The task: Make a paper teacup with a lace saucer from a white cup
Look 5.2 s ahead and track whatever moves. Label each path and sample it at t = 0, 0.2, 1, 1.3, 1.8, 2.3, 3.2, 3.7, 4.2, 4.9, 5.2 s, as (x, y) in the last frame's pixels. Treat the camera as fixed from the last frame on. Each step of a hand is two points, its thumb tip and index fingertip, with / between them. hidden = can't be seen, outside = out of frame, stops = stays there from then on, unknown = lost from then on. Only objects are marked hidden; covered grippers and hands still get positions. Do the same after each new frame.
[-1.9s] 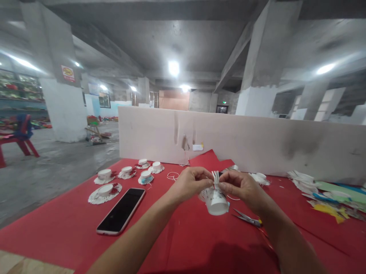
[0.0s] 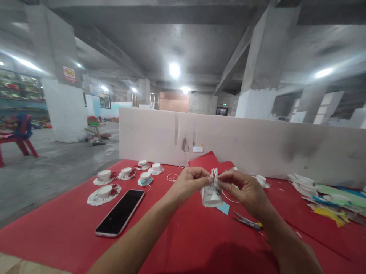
white paper cup with fringed rim: (212, 193) (211, 194) (217, 201) (214, 200) (218, 202) (214, 197) (211, 203) (211, 204) (211, 205) (212, 209) (214, 207)
left hand: (214, 179)/(213, 182) (215, 179)/(214, 183) (219, 184)/(215, 191) (218, 184)/(216, 190) (219, 190)/(213, 194) (217, 185)/(212, 189) (216, 189)/(213, 191) (218, 190)/(215, 192) (217, 190)/(213, 192) (220, 195)/(216, 196) (221, 194)/(217, 193)
right hand: (220, 183)/(219, 180) (221, 182)/(219, 183) (221, 182)/(223, 190) (222, 186)/(223, 190) (222, 188)/(223, 190) (220, 187)/(219, 187) (219, 184)/(219, 185) (219, 185)/(219, 185) (220, 187)/(216, 189) (221, 188)/(215, 191) (220, 189)/(218, 192)

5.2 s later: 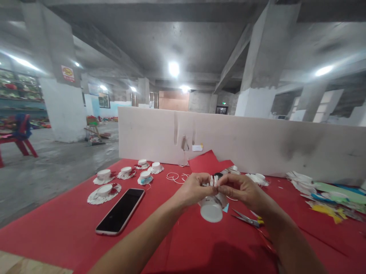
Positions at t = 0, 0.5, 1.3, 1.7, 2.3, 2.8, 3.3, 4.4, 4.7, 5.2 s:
white paper cup with fringed rim: (213, 205) (213, 206) (214, 209) (214, 207) (216, 206) (215, 200) (214, 204) (215, 198) stops
left hand: (220, 192)/(216, 191) (220, 192)/(215, 192) (220, 195)/(215, 197) (220, 194)/(214, 196) (220, 193)/(213, 197) (219, 188)/(215, 192) (218, 192)/(213, 195) (216, 184)/(213, 188) stops
right hand: (219, 187)/(217, 190) (221, 183)/(212, 185) (221, 191)/(216, 192) (223, 194)/(217, 193) (223, 194)/(221, 194) (224, 189)/(221, 188) (222, 193)/(220, 194) (222, 183)/(222, 186) stops

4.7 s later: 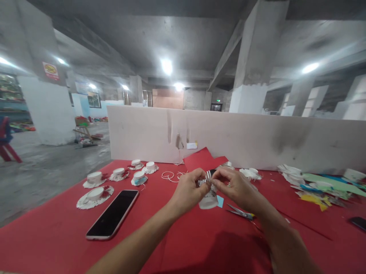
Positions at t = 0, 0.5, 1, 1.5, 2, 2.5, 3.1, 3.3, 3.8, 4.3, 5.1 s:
white paper cup with fringed rim: (208, 196) (208, 195) (208, 196) (207, 200) (204, 202) (203, 201) (205, 206) (206, 203) (207, 203) stops
right hand: (214, 181)/(215, 184) (213, 179)/(212, 185) (213, 175)/(213, 184) (212, 180)/(212, 183) (213, 181)/(211, 184) (214, 182)/(204, 180) (213, 186)/(212, 186) (212, 186)/(213, 187) (217, 187)/(215, 188) (217, 186)/(216, 188) (213, 182)/(212, 187)

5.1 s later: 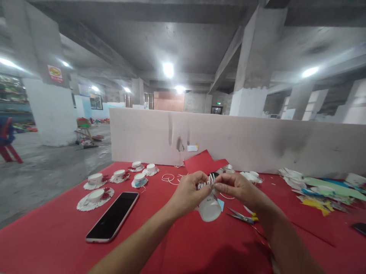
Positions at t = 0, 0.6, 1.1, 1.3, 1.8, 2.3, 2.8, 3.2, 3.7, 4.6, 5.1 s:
white paper cup with fringed rim: (209, 204) (208, 201) (208, 201) (207, 203) (205, 206) (203, 207) (204, 210) (204, 211) (204, 211) (204, 205) (209, 203)
right hand: (214, 185)/(213, 190) (214, 183)/(211, 188) (213, 182)/(214, 189) (213, 181)/(212, 183) (212, 182)/(213, 184) (213, 186)/(210, 189) (212, 187)/(209, 188) (214, 189)/(209, 188) (214, 192)/(214, 195) (215, 187)/(215, 191) (214, 183)/(214, 187)

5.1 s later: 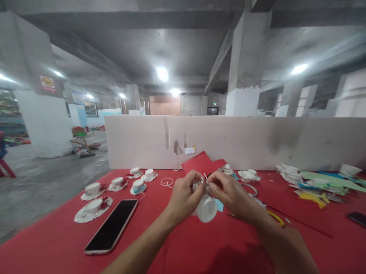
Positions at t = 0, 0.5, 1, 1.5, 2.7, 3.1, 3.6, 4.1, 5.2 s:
white paper cup with fringed rim: (206, 205) (206, 205) (204, 207) (197, 196) (190, 229) (190, 238) (194, 242) (194, 245) (192, 250)
left hand: (203, 184)/(203, 185) (203, 186)/(204, 188) (202, 190)/(204, 189) (198, 176)/(198, 181) (188, 208)/(188, 211) (189, 218)/(188, 221) (192, 227)/(191, 228) (194, 229)/(192, 230) (194, 233)/(192, 234)
right hand: (210, 185)/(210, 188) (213, 186)/(211, 190) (211, 190)/(211, 193) (206, 175)/(203, 184) (192, 208)/(194, 213) (194, 215)/(194, 218) (199, 220)/(200, 227) (197, 225)/(197, 228) (195, 230)/(195, 228)

